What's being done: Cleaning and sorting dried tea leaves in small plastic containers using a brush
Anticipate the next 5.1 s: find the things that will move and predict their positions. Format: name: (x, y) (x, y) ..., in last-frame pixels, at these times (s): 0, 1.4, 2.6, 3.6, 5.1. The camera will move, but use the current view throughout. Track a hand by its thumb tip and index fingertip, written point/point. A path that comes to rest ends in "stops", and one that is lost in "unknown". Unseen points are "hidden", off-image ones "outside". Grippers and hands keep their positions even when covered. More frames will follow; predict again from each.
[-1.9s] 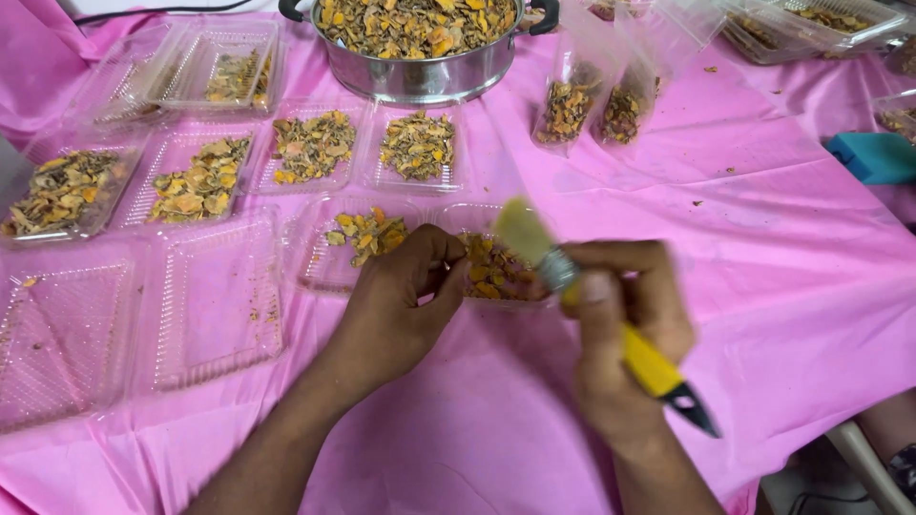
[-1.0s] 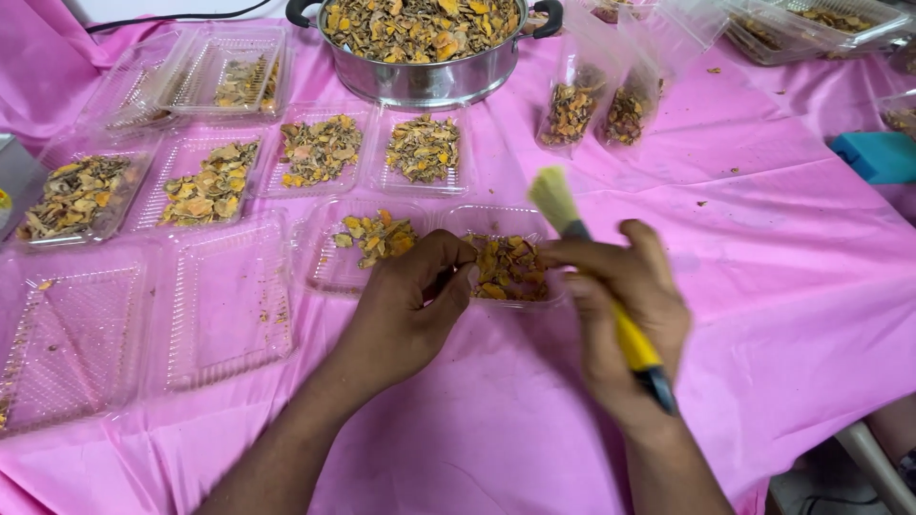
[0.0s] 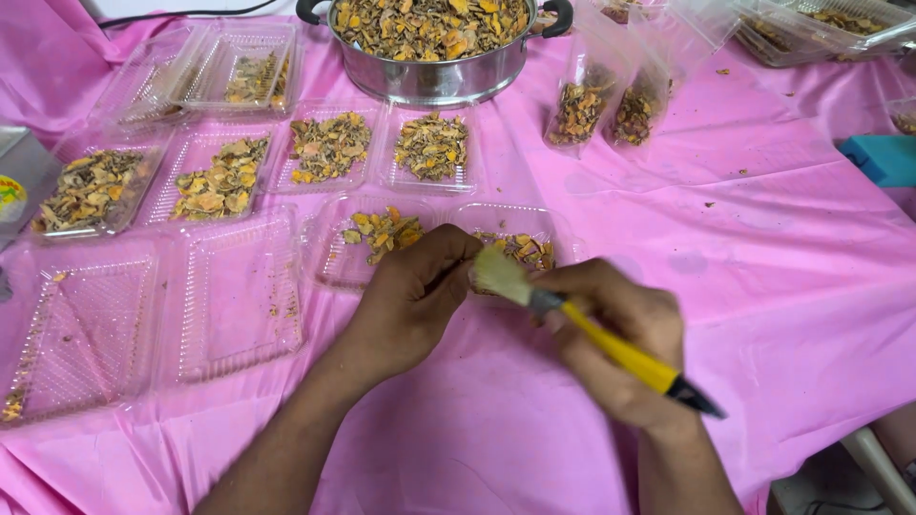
yellow-handled paintbrush: (594, 332) (523, 253) (606, 246) (642, 300) (569, 283)
round orange dried slice: hidden hidden (545, 245) (489, 249) (504, 260)
left hand: (472, 270)/(492, 272) (449, 251)/(448, 257) (532, 240)/(537, 239) (474, 264)/(459, 272) (491, 266)/(483, 277)
right hand: (555, 314)/(543, 283) (484, 285)/(487, 279) (550, 244)/(556, 234) (602, 272)/(590, 260) (522, 278)/(523, 241)

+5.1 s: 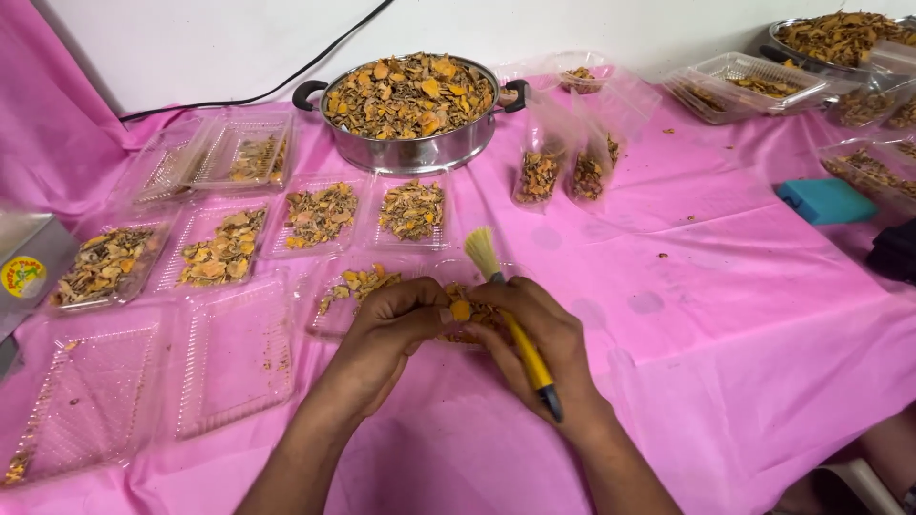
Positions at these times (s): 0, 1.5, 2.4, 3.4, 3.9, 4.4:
yellow-handled paintbrush: (514, 326) (545, 331) (493, 281) (523, 331) (575, 357) (540, 378)
orange dried slice: hidden hidden hidden (468, 324) (448, 308) (444, 309)
left hand: (451, 315)/(444, 324) (436, 308)/(449, 308) (417, 292)/(420, 295) (460, 326)/(464, 339) (434, 325)/(412, 329) (431, 325)/(406, 329)
right hand: (474, 324)/(473, 292) (513, 321)/(496, 295) (467, 307)/(456, 298) (470, 322)/(464, 306) (536, 324)/(511, 305) (514, 360)/(496, 338)

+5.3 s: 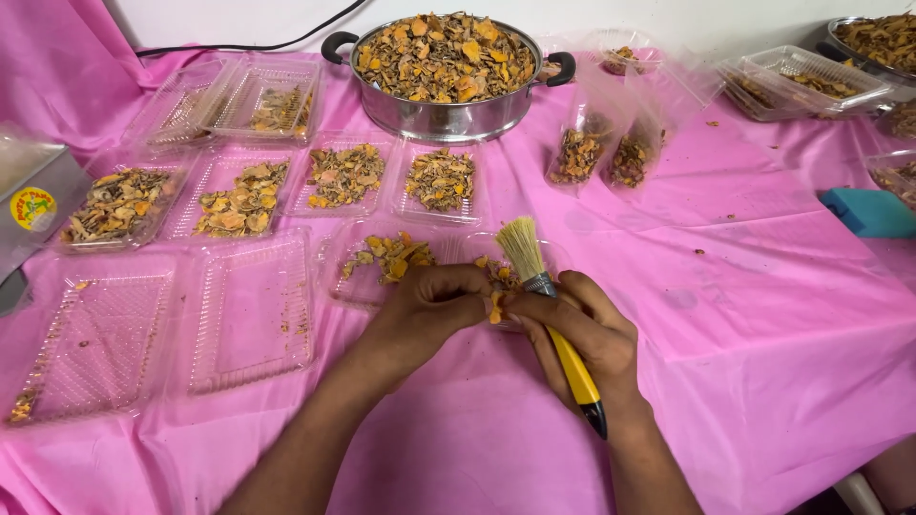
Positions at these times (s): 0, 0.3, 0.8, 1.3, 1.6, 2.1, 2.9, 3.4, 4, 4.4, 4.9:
yellow-handled paintbrush: (554, 326) (546, 328) (573, 332) (625, 337) (615, 372) (550, 373) (543, 268) (569, 286) (581, 314) (580, 320) (619, 338)
orange dried slice: (495, 308) (503, 312) (528, 311) (494, 295) (488, 285) (481, 262) hidden hidden hidden hidden hidden
small orange dried slice: hidden hidden hidden hidden hidden hidden hidden hidden (512, 290) (510, 299) (491, 276)
left hand: (483, 302)/(489, 314) (490, 313)/(487, 325) (502, 313)/(506, 324) (474, 316)/(471, 315) (471, 299)/(462, 306) (473, 285)/(464, 298) (429, 264)/(423, 268) (492, 285)/(491, 291) (502, 286)/(517, 291) (490, 304)/(508, 309) (470, 294)/(462, 299)
right hand: (524, 311)/(510, 302) (512, 319)/(506, 303) (524, 315)/(519, 294) (575, 312)/(578, 280) (561, 345)/(557, 322) (529, 350)/(523, 324) (515, 293)/(503, 291) (515, 288)/(503, 278) (522, 292)/(509, 280) (522, 298)/(510, 285) (592, 305)/(603, 272)

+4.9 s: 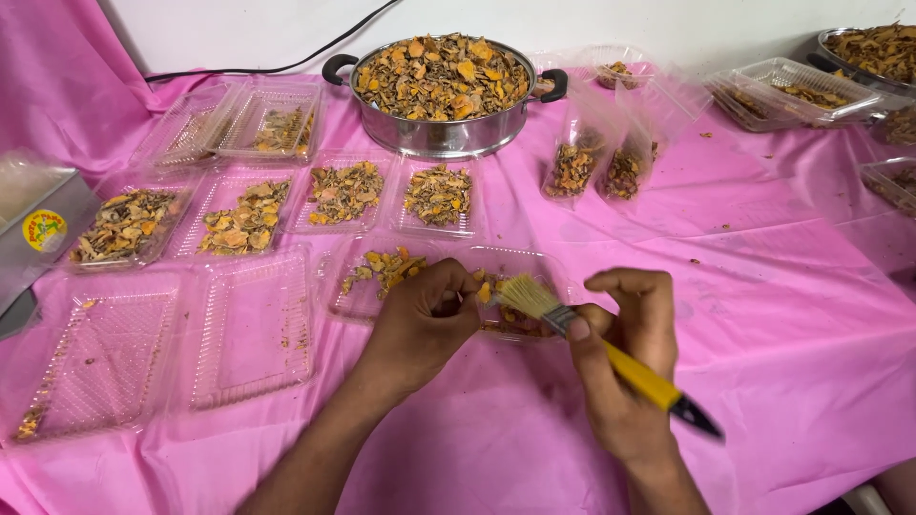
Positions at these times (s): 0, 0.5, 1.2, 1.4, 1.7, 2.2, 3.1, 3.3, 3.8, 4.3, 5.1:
yellow-handled paintbrush: (607, 352) (546, 377) (551, 332) (551, 334) (584, 365) (580, 340) (522, 259) (553, 286) (573, 325) (591, 361) (540, 331)
small orange dried slice: (484, 292) (480, 283) (502, 321) (506, 320) (490, 302) hidden hidden hidden hidden hidden hidden
thin orange dried slice: hidden hidden hidden hidden hidden hidden hidden (489, 292) (481, 301) (479, 297) (486, 314)
left hand: (464, 310)/(455, 315) (466, 309)/(460, 313) (496, 319)/(495, 332) (496, 331)/(497, 343) (480, 305)/(481, 321) (457, 296)/(455, 302) (442, 292)/(443, 296) (477, 303)/(483, 306) (469, 313)/(466, 315) (464, 310)/(460, 315) (470, 314)/(464, 323)
right hand: (579, 320)/(589, 288) (523, 355)/(514, 339) (518, 324)/(510, 319) (511, 327)/(513, 325) (555, 353)/(569, 315) (546, 321)/(537, 310) (494, 288)/(492, 286) (495, 295)/(490, 290) (538, 316)/(546, 260) (559, 342)/(555, 319) (508, 328)/(500, 310)

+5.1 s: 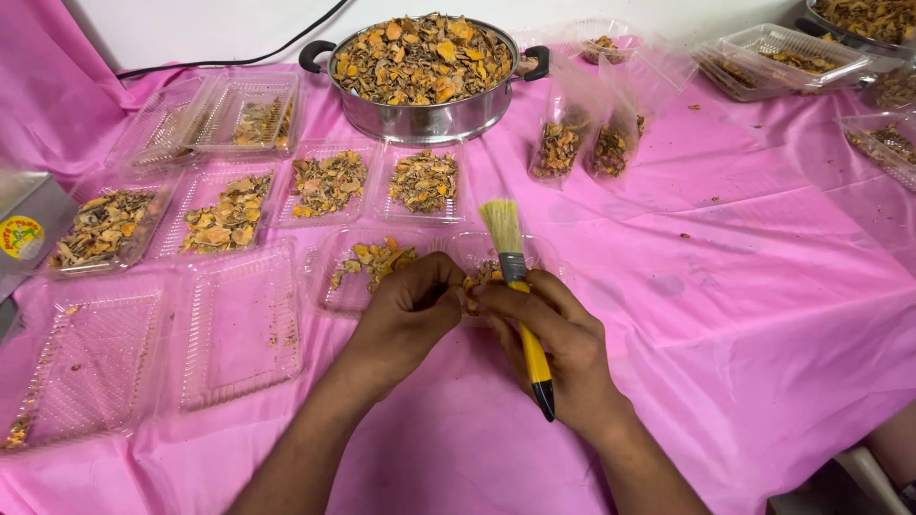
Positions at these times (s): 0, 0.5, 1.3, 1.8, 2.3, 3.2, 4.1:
yellow-handled paintbrush: (524, 312) (551, 304) (573, 354) (570, 257) (538, 240) (544, 297) (566, 320)
thin orange dried slice: (469, 298) (494, 306) (464, 280) (408, 283) hidden hidden hidden
small brown dried slice: hidden hidden hidden hidden hidden (483, 293) (495, 310)
left hand: (455, 298)/(448, 309) (480, 315)/(492, 319) (449, 298)/(442, 304) (408, 274)/(405, 285) (419, 276)/(421, 284) (478, 298)/(487, 294) (480, 305)/(497, 311)
right hand: (492, 310)/(482, 293) (496, 304)/(492, 294) (545, 334)/(533, 310) (547, 260)/(515, 256) (521, 294)/(506, 270) (485, 298)/(475, 285) (493, 319)/(493, 303)

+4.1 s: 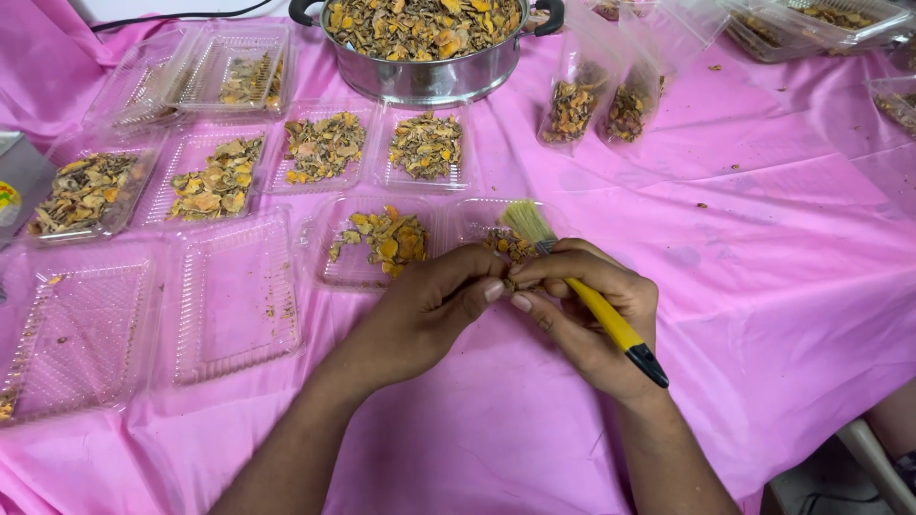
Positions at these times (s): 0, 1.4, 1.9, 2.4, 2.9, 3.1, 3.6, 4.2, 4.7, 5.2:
yellow-handled paintbrush: (587, 295) (585, 303) (585, 301) (625, 347) (646, 349) (557, 345) (628, 249) (516, 222) (518, 231) (574, 303)
small brown dried slice: (508, 283) (511, 292) (512, 291) (498, 275) (486, 261) (481, 256) hidden hidden hidden hidden
left hand: (492, 278)/(510, 285) (501, 311)/(500, 311) (492, 298)/(497, 308) (488, 304)/(474, 313) (488, 289)/(476, 296) (465, 275)/(453, 281) (415, 250)/(412, 254) (447, 262)/(443, 269) (465, 262)/(457, 274) (487, 275)/(499, 278)
right hand: (507, 293)/(507, 275) (516, 303)/(526, 281) (524, 294)/(530, 287) (590, 340)/(594, 288) (597, 330)/(598, 291) (542, 329)/(524, 294) (594, 236)/(558, 222) (489, 263)/(491, 256) (494, 273)/(499, 259) (505, 287)/(494, 271)

